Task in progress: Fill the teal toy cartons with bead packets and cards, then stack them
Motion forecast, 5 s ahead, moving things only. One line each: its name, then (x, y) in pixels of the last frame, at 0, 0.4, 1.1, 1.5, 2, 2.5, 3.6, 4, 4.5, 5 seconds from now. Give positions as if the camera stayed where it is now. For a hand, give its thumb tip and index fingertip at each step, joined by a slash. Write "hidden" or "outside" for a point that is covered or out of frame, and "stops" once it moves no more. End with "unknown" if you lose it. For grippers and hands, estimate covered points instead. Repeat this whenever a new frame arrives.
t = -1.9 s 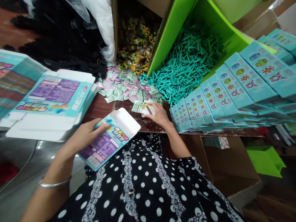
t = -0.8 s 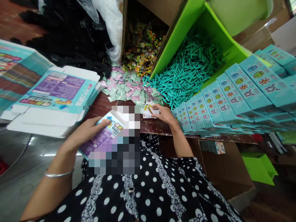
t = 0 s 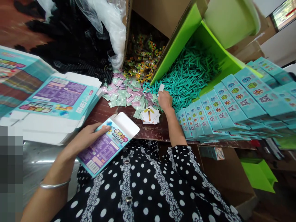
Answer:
teal toy carton: (106, 146) (106, 145) (107, 136) (113, 129) (113, 128) (114, 128) (113, 129) (117, 127) (120, 130) (117, 126)
white pickaxe card: (161, 88) (153, 92) (133, 101) hidden hidden hidden hidden hidden hidden hidden
teal plastic stick: hidden hidden hidden hidden hidden hidden (127, 68) (121, 93) (129, 96) hidden
black pegboard piece: hidden hidden hidden hidden hidden hidden (116, 69) (113, 89) hidden hidden
left hand: (113, 127)/(110, 132) (113, 126)/(110, 132) (110, 118)/(105, 126) (111, 115)/(106, 122) (112, 115)/(108, 122) (111, 115)/(109, 122) (110, 114)/(107, 122) (110, 113)/(109, 119) (113, 117)/(111, 123) (111, 116)/(111, 121)
right hand: (160, 95)/(158, 94) (136, 97)/(132, 98) (136, 99)/(135, 92) (130, 102)/(125, 98) (164, 95)/(162, 94) (169, 78)/(168, 80) (117, 75)/(119, 69) (114, 96)/(119, 93) (112, 82)/(124, 94) (130, 76)/(132, 81)

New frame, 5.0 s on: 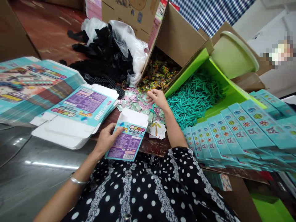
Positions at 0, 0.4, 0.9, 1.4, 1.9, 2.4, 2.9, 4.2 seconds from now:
teal toy carton: (127, 138) (128, 138) (127, 138) (128, 139) (127, 139) (131, 142) (133, 145) (135, 144)
clear packet of colourful beads: hidden hidden hidden (156, 98) (151, 97) (147, 119) (149, 122) hidden
left hand: (124, 128)/(122, 131) (124, 125)/(121, 132) (124, 125)/(121, 132) (126, 125)/(123, 131) (127, 126)/(123, 131) (129, 129)/(125, 132) (134, 131)/(130, 134) (133, 131)/(128, 123)
right hand: (145, 94)/(145, 97) (144, 94)/(143, 91) (145, 88)/(144, 88) (164, 88)/(164, 90) (160, 85)/(161, 89) (138, 110)/(142, 112) (141, 113)/(146, 115) (148, 111)/(146, 110)

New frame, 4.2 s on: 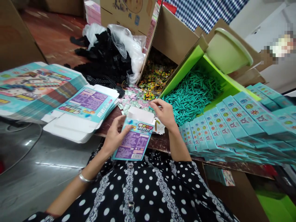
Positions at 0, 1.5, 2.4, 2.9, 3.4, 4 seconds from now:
teal toy carton: (135, 138) (138, 148) (137, 150) (139, 148) stops
left hand: (132, 125)/(128, 119) (137, 124)/(137, 126) (137, 127)/(136, 127) (139, 124)/(137, 128) (139, 124)/(137, 130) (139, 143)/(139, 126)
right hand: (146, 106)/(144, 105) (144, 126)/(137, 129) (140, 132)/(139, 130) (141, 131)/(141, 129) (140, 130)/(142, 129) (149, 137)/(142, 130)

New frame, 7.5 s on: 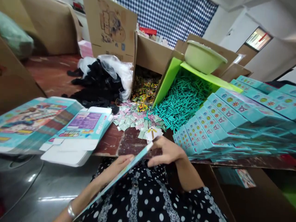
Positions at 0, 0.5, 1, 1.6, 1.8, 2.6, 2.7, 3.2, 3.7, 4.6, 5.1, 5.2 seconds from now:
teal toy carton: (121, 175) (132, 161) (132, 144) (130, 153) (129, 157) (130, 156) (130, 157) (118, 144) (126, 164) (114, 164) stops
white pickaxe card: hidden hidden hidden hidden hidden hidden hidden hidden (152, 134) (153, 136) (140, 122) (139, 120)
right hand: (143, 166)/(139, 157) (138, 180)/(133, 169) (144, 132)/(143, 120) (138, 132)/(139, 134) (134, 133)/(139, 134) (133, 137)/(127, 139) (133, 139)/(128, 139) (133, 151)/(135, 136) (143, 144)/(143, 147) (159, 129)/(159, 131) (140, 125)/(139, 127) (138, 128)/(137, 128)

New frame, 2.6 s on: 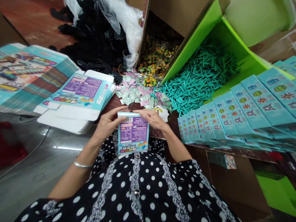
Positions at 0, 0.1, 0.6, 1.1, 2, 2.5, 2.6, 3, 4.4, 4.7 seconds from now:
teal toy carton: (133, 133) (134, 134) (121, 119) (129, 140) (117, 137) (117, 136) (117, 136) (118, 136) (123, 126) (124, 125)
white pickaxe card: hidden hidden hidden (159, 114) (159, 115) (145, 98) (145, 96) (143, 95) hidden hidden
left hand: (127, 116)/(128, 110) (127, 121)/(126, 111) (104, 108)/(100, 104) (130, 137)/(129, 123) (125, 123)/(119, 125) (125, 124)/(119, 125) (125, 124)/(119, 126) (126, 124)/(119, 126) (125, 110)/(123, 117) (124, 110)/(124, 118)
right hand: (138, 114)/(132, 115) (139, 117)/(132, 115) (137, 129)/(139, 112) (149, 124)/(147, 125) (166, 109)/(165, 112) (145, 102)/(144, 103) (142, 104)/(142, 104) (145, 99)/(144, 100) (168, 91)/(168, 90) (155, 76)/(154, 78)

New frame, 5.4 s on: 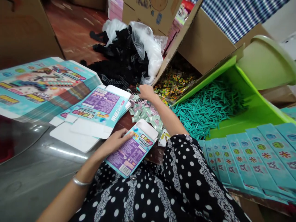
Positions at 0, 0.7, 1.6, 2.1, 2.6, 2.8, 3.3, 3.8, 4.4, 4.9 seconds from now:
teal toy carton: (132, 149) (142, 145) (140, 147) (137, 148) (137, 148) (137, 149) (144, 152) (144, 154) (142, 158) (141, 171)
teal plastic stick: (138, 89) (162, 110) hidden hidden hidden hidden hidden hidden hidden hidden
black pegboard piece: (135, 96) (146, 111) hidden hidden hidden hidden hidden hidden hidden hidden
clear packet of colourful beads: (161, 103) (161, 103) (161, 103) (161, 103) (159, 107) (164, 100) (161, 112) hidden hidden hidden
left hand: (135, 133)/(130, 140) (141, 132)/(136, 132) (139, 137)/(135, 135) (137, 135)/(134, 136) (138, 136)/(133, 136) (138, 136)/(133, 136) (144, 139)/(139, 135) (144, 143)/(140, 136) (135, 142)/(133, 126) (134, 137)/(129, 137)
right hand: (139, 95)/(139, 92) (149, 109)/(154, 114) (167, 99)/(165, 101) (161, 103)/(159, 99) (159, 114)/(158, 105) (164, 103)/(165, 102) (164, 106)/(166, 98) (147, 138)/(154, 140) (158, 148)/(159, 132) (156, 148)/(159, 144)

